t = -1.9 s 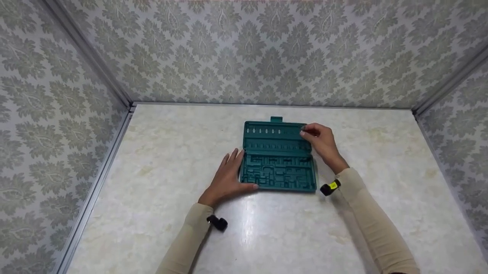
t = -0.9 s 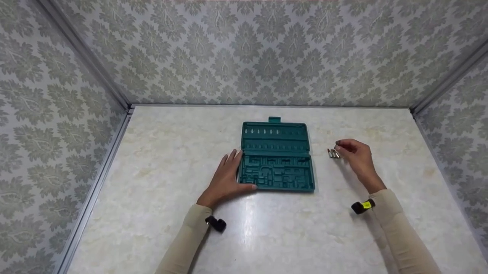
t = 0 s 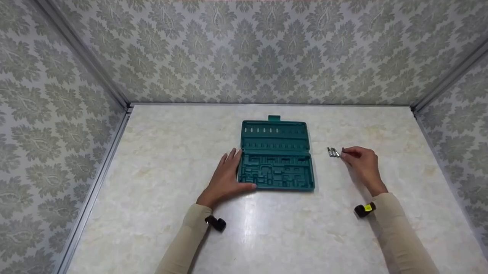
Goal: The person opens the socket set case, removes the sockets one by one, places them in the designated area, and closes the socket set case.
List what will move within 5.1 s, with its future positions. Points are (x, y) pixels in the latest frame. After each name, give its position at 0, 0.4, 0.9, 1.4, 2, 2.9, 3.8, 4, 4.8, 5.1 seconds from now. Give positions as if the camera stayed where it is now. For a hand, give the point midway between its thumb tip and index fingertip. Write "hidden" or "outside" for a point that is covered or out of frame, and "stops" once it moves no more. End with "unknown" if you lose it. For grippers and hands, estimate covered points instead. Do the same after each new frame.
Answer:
right hand: (337, 151) (336, 151) (335, 150) (335, 139) (311, 135) (278, 130) (273, 128) (273, 128) (274, 127) (277, 124)

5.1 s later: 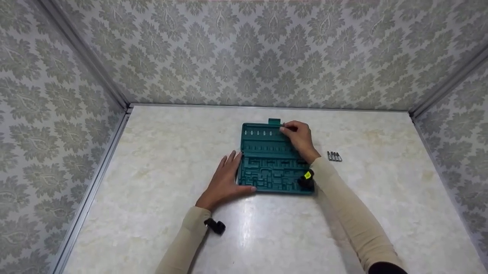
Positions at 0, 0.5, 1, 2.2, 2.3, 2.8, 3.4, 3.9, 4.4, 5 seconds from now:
small silver bit socket: (282, 126) (297, 132) (321, 139) (345, 156) stops
right hand: (277, 127) (291, 132) (316, 138) (339, 154) (339, 154) (338, 155) (337, 154) (337, 154) (338, 147) (306, 144)

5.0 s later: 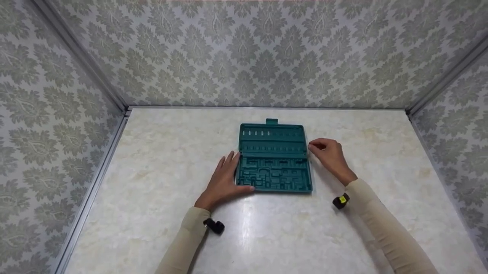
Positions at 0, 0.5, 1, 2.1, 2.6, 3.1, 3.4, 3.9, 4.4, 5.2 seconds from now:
small silver bit socket: (268, 133) (268, 133) (268, 133) (268, 133) (276, 125) (294, 129) (310, 136) (333, 146) (344, 155) (344, 155)
right hand: (304, 143) (283, 138) (268, 133) (265, 131) (271, 125) (289, 129) (306, 135) (328, 145) (340, 152) (339, 154)

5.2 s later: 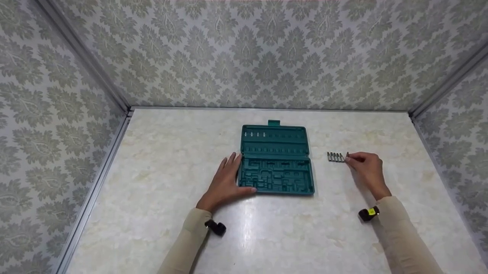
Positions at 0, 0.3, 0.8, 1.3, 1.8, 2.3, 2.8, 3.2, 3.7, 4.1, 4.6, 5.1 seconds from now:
right hand: (341, 156) (341, 155) (340, 156) (342, 152) (329, 146) (300, 143) (277, 138) (265, 135) (261, 132) stops

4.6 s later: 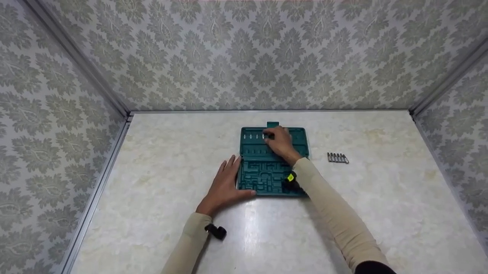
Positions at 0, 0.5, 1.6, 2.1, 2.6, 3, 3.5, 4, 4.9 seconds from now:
small silver bit socket: (264, 136) (263, 137) (271, 130) (296, 138) (325, 146) (346, 151) (351, 158) stops
right hand: (259, 134) (259, 133) (267, 130) (291, 136) (320, 143) (340, 149) (345, 156) (342, 157) (344, 151)

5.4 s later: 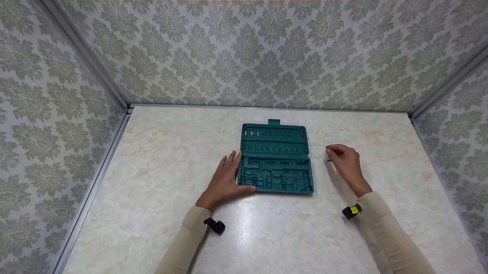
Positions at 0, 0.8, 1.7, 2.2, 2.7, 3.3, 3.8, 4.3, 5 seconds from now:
small silver bit socket: (258, 133) (258, 133) (258, 133) (258, 133) (258, 133) (258, 132) (258, 132) (267, 132) (299, 141)
right hand: (321, 147) (280, 142) (260, 133) (254, 131) (253, 131) (255, 130) (254, 130) (263, 131) (295, 140)

